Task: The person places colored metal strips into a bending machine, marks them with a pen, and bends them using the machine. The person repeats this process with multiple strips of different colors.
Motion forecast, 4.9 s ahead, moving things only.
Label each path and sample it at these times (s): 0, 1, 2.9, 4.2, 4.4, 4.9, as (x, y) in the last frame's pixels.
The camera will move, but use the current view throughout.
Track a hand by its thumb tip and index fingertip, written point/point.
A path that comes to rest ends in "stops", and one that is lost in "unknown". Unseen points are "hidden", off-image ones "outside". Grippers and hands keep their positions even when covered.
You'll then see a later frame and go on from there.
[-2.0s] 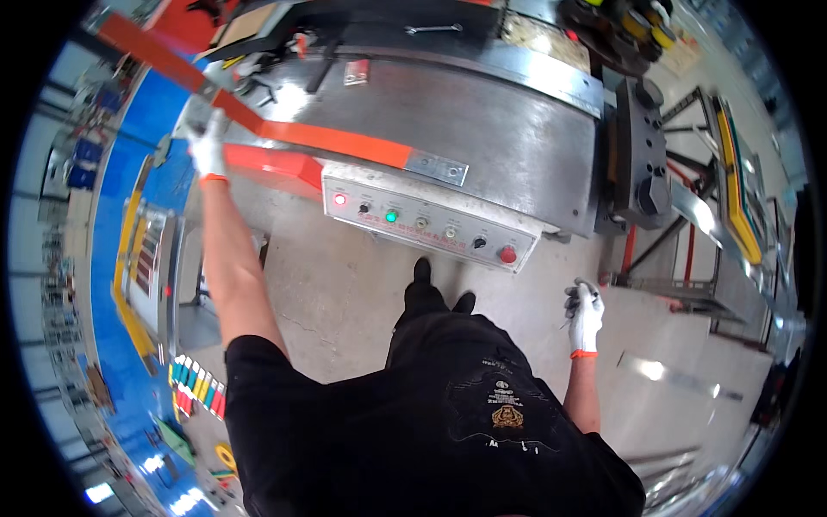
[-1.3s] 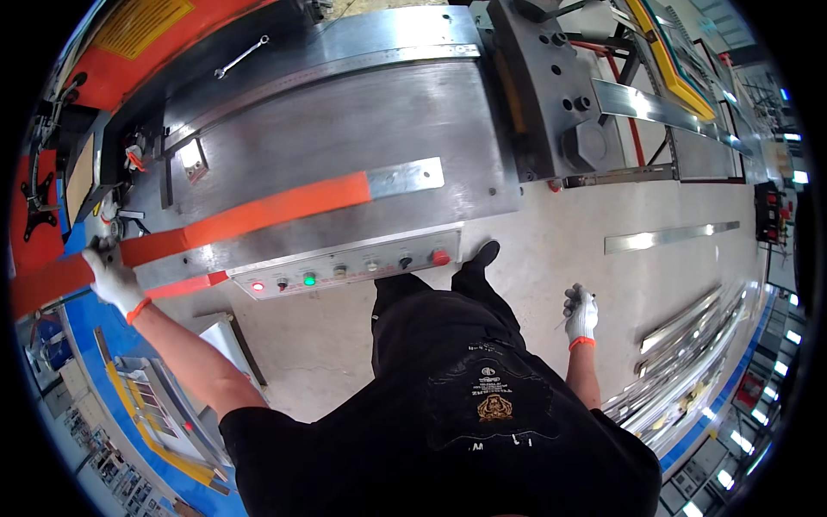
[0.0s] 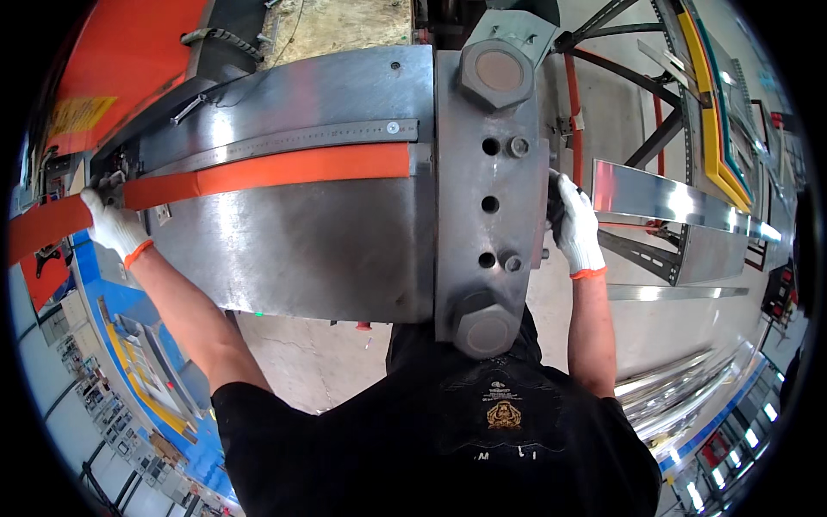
left hand: (89, 190)/(99, 178) (74, 213)/(81, 193) (95, 187)/(99, 181) (88, 198)/(97, 184) (89, 194)/(97, 183) (102, 180)/(107, 173)
right hand: (560, 177)/(543, 171) (559, 203)/(543, 195) (589, 215)/(577, 212) (575, 198)/(553, 198) (568, 175)/(542, 178) (541, 153)/(519, 159)

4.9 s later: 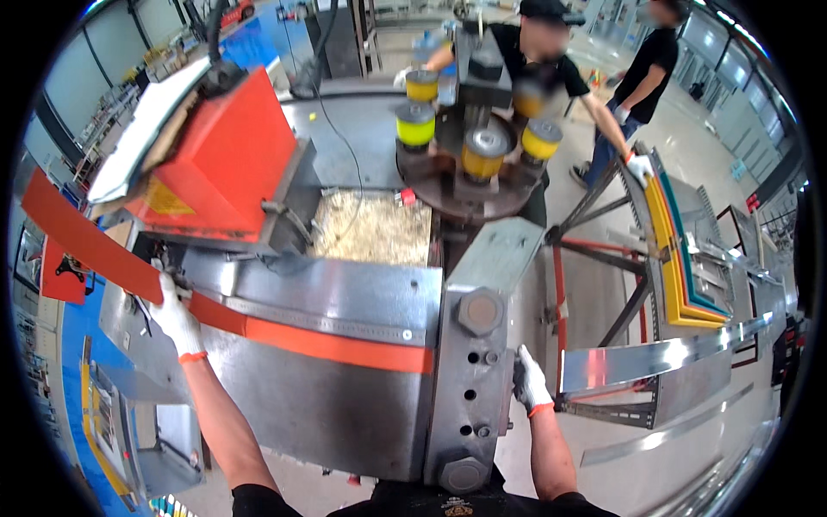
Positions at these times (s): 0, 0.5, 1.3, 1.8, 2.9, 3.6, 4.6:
orange-sleeved bent metal strip: (217, 314) (227, 315) (205, 367) hidden (664, 282) (635, 243) (713, 266)
left hand: (162, 274)/(166, 269) (175, 275)/(181, 273) (138, 335)/(145, 327) unknown
right hand: (522, 346)/(504, 352) (512, 341)/(498, 347) (555, 404)/(548, 412) (584, 470)/(577, 474) (645, 494)/(638, 493) (638, 498)/(630, 497) (619, 489)/(610, 487)

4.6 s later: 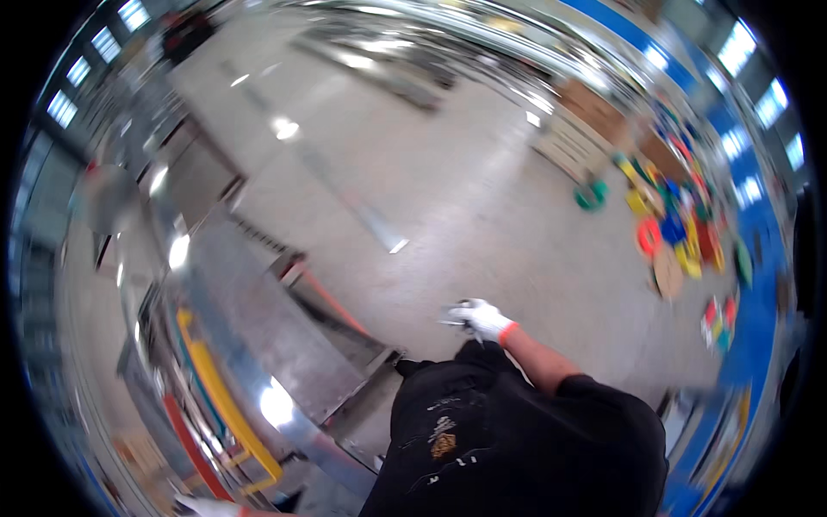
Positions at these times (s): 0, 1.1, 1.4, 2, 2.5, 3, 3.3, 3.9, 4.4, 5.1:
yellow-sleeved bent metal strip: (724, 465) (724, 465) (724, 465) (724, 465) (724, 465) (723, 466) (725, 461) (721, 455) (720, 457) (698, 489)
left hand: (172, 501)/(168, 494) (544, 291)/(536, 290) (619, 284)/(615, 282) (698, 369)/(693, 366) (737, 405)/(741, 399) (735, 410)/(738, 409) (735, 411)/(737, 413) (732, 442)/(726, 443) (727, 443)/(726, 442) unknown
right hand: (455, 312)/(455, 313) (669, 368)/(663, 367) (686, 387)/(684, 385) (684, 446)/(681, 443) (724, 434)/(722, 432) (730, 429)/(726, 428) (737, 415)/(732, 416) (745, 418)/(740, 419) (738, 424)/(734, 423) (675, 463)/(670, 470)

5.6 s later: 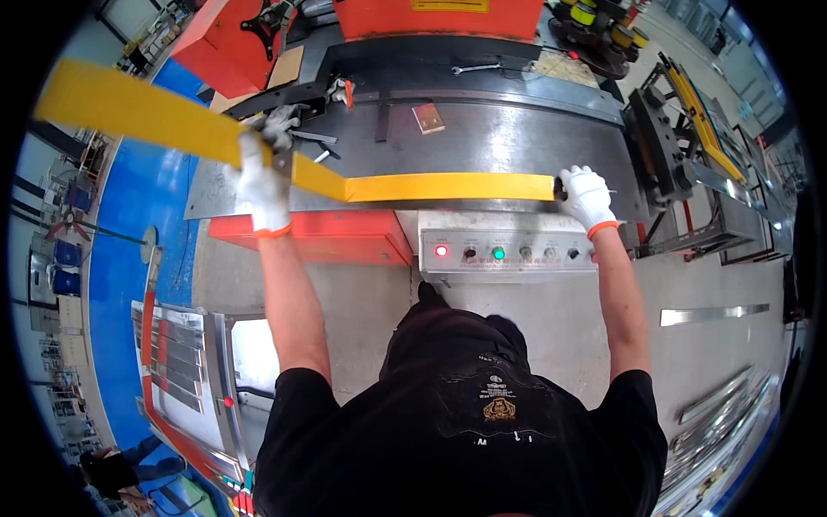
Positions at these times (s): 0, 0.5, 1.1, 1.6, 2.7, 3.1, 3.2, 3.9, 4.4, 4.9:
yellow-sleeved bent metal strip: (318, 178) (345, 144) (350, 133) (390, 110) (416, 120) (404, 120) (398, 122) (379, 129) (374, 131) (359, 135)
marking pen: hidden hidden (424, 109) (595, 197) (584, 195) (585, 196) (590, 195) (643, 208) (648, 216) (648, 196)
short metal template with two large holes: (428, 119) (428, 119) (507, 148) (572, 179) stops
left hand: (242, 133)/(257, 122) (311, 72)/(319, 71) (311, 79)/(303, 73) (350, 72)/(305, 63) (560, 201)/(566, 161) stops
right hand: (568, 193)/(569, 185) (542, 178)/(542, 158) (415, 131)/(429, 125) (576, 185)/(574, 191) (578, 189)/(579, 190) (578, 191)/(578, 191) (587, 188)/(587, 188) (662, 202)/(642, 199) (648, 211)/(648, 210) (649, 194)/(647, 190)

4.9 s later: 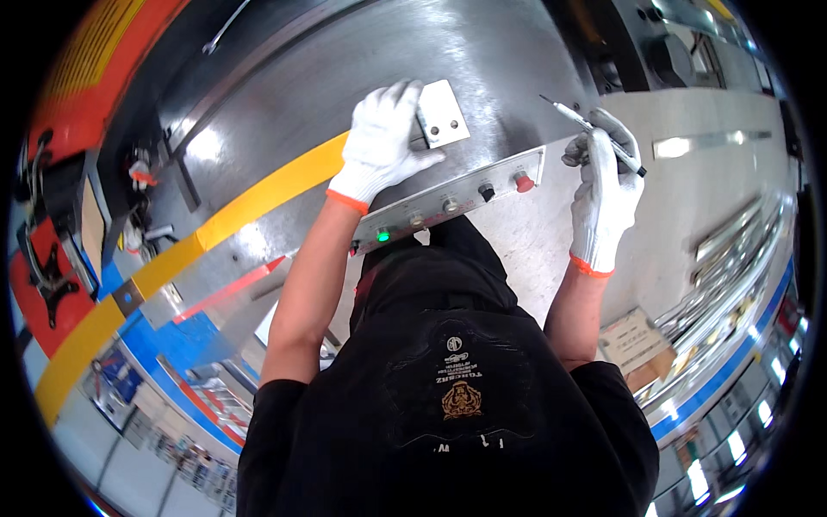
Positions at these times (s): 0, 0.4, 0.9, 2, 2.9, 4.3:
marking pen: (593, 133) (488, 105) (435, 125) (551, 99) (442, 97) (563, 205)
short metal template with two large holes: (442, 114) (438, 107) (434, 101) hidden (210, 137) (210, 137)
flat metal template with small spaced holes: (172, 295) (172, 295) (172, 295) (172, 295) hidden (422, 121)
left hand: (434, 152)/(421, 84) (490, 175)/(467, 129) (491, 161)/(480, 134) (460, 128)/(455, 84) (185, 280)/(169, 285) (398, 149)/(386, 108)
right hand: (594, 132)/(592, 115) (477, 108)/(472, 87) (425, 134)/(420, 113) (571, 107)/(564, 83) (468, 96)/(453, 76) (578, 211)/(573, 191)

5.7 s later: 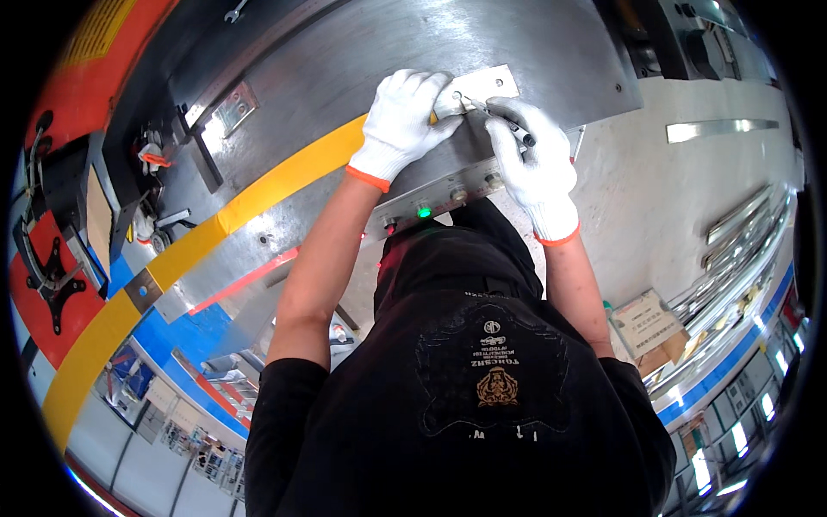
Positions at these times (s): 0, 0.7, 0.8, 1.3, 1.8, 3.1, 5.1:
yellow-sleeved bent metal strip: (187, 252) (185, 254) (185, 253) (185, 255) (185, 255) (305, 62) hidden
marking pen: (499, 119) (493, 89) (484, 69) (566, 94) (572, 151) (731, 238) hidden
flat metal template with small spaced holes: (478, 89) (458, 99) (458, 96) (443, 102) (216, 260) (228, 295) hidden
left hand: (454, 119)/(446, 78) (457, 118)/(449, 80) (457, 117)/(448, 79) (450, 127)/(434, 88) (229, 259)/(208, 265) (140, 36)/(139, 20) unknown
right hand: (491, 122)/(497, 105) (471, 89)/(473, 80) (463, 77)/(472, 73) (582, 101)/(578, 80) (575, 145)/(571, 124) (734, 225)/(731, 216) unknown

